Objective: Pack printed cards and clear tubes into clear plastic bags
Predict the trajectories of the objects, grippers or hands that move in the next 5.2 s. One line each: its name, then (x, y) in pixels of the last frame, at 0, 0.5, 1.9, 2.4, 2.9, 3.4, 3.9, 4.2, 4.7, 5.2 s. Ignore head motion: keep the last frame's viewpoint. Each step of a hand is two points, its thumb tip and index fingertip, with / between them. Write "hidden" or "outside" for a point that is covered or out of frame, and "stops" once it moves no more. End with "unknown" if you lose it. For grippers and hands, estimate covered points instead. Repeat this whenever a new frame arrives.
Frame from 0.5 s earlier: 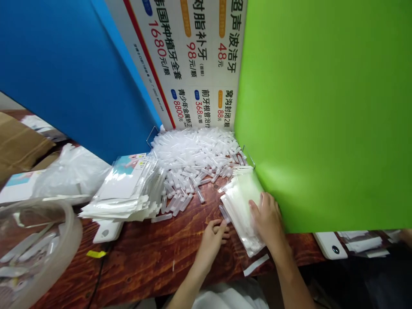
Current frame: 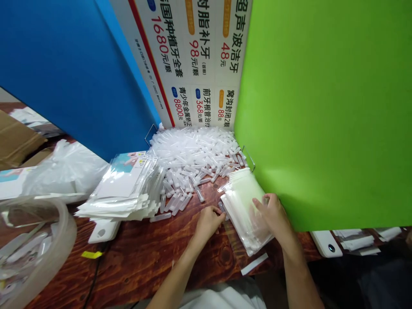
stack of clear plastic bags: (247, 210) (247, 213) (248, 213) (248, 215) (249, 217) (249, 218) (246, 218) (250, 218) (248, 219) (248, 222)
clear bag with white strip: (252, 257) (252, 257) (252, 257) (252, 257) (252, 257) (248, 264) (215, 213) (248, 200) hidden hidden
small clear tube: (223, 209) (211, 201) (217, 206) stops
left hand: (226, 215)/(222, 218) (212, 202)/(212, 200) (256, 247)/(264, 239) (225, 238)/(219, 230) (229, 220)/(238, 227) (231, 220)/(232, 226) (215, 210)/(213, 206) (239, 222)/(250, 226) (221, 218)/(223, 220) (244, 223)/(229, 206)
right hand: (255, 199)/(261, 196) (255, 204)/(261, 194) (256, 206)/(261, 202) (252, 208)/(255, 206) (256, 211)/(257, 207) (257, 214)/(257, 209) (257, 213)/(257, 207) (267, 211)/(266, 202) (259, 205)/(256, 203) (252, 215)/(250, 212)

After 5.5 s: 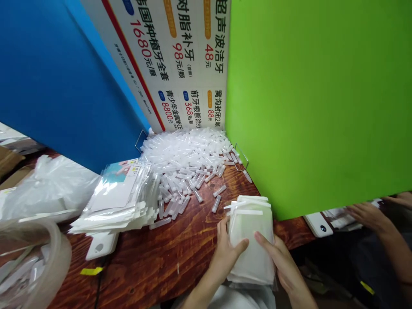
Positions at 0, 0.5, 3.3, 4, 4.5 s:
stack of clear plastic bags: (251, 240) (256, 266) (191, 237) (183, 249) (191, 261)
clear bag with white strip: hidden (235, 223) (235, 223) (252, 235) (186, 255)
left hand: (245, 238)/(231, 216) (251, 262)/(237, 231) (176, 235)/(177, 217) (171, 223)/(183, 223) (187, 234)/(187, 225)
right hand: (255, 231)/(251, 226) (262, 256)/(268, 252) (249, 228)/(263, 224) (262, 213)/(258, 210) (189, 241)/(180, 254)

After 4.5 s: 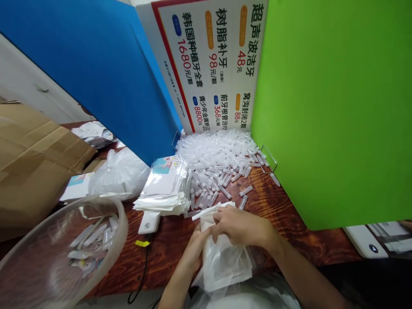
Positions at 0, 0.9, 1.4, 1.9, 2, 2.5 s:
stack of clear plastic bags: (223, 251) (226, 246) (228, 244) (220, 240) (219, 243) (213, 247)
left hand: (219, 226)/(217, 218) (206, 226)/(214, 218) (213, 230)/(215, 221) (220, 231)/(219, 221) (217, 235)/(216, 221) (208, 248)/(208, 228)
right hand: (222, 232)/(215, 242) (213, 232)/(215, 199) (246, 217)/(244, 203) (221, 229)/(230, 198) (220, 229)/(231, 197) (223, 251)/(225, 207)

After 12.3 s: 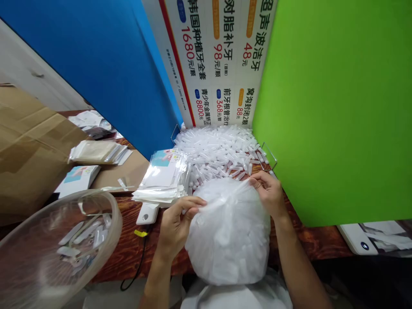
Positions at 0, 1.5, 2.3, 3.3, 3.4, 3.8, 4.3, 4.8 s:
white plastic bag of tubes: (229, 232) (227, 230) (225, 225) (217, 232) (222, 236) (228, 233) (230, 234) (228, 226)
translucent round plastic basket: (58, 251) (47, 264) (66, 247) stops
left hand: (196, 206)/(199, 210) (106, 260)/(112, 259) (117, 192)/(112, 196) (144, 191)/(149, 198) (227, 223)/(225, 211) (226, 210)/(220, 211) (224, 214)/(225, 206) (162, 183)/(145, 172)
right hand: (248, 180)/(246, 182) (238, 196)/(241, 196) (239, 199)/(242, 192) (232, 197)/(233, 201) (224, 199)/(224, 202) (235, 204)/(234, 199) (246, 196)/(241, 197) (282, 186)/(278, 174)

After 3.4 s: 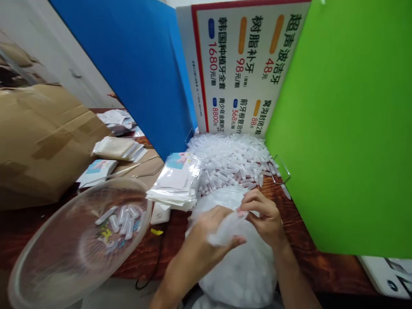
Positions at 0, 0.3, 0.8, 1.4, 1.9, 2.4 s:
white plastic bag of tubes: (235, 249) (240, 246) (242, 248) (242, 239) (232, 253) (240, 243)
left hand: (241, 236)/(238, 223) (237, 221)/(230, 222) (236, 226)/(236, 217) (183, 188)/(168, 175) unknown
right hand: (238, 210)/(237, 213) (248, 217)/(248, 211) (261, 209)/(256, 211) (298, 203)/(294, 191) (281, 216)/(274, 214) (301, 235)/(291, 226)

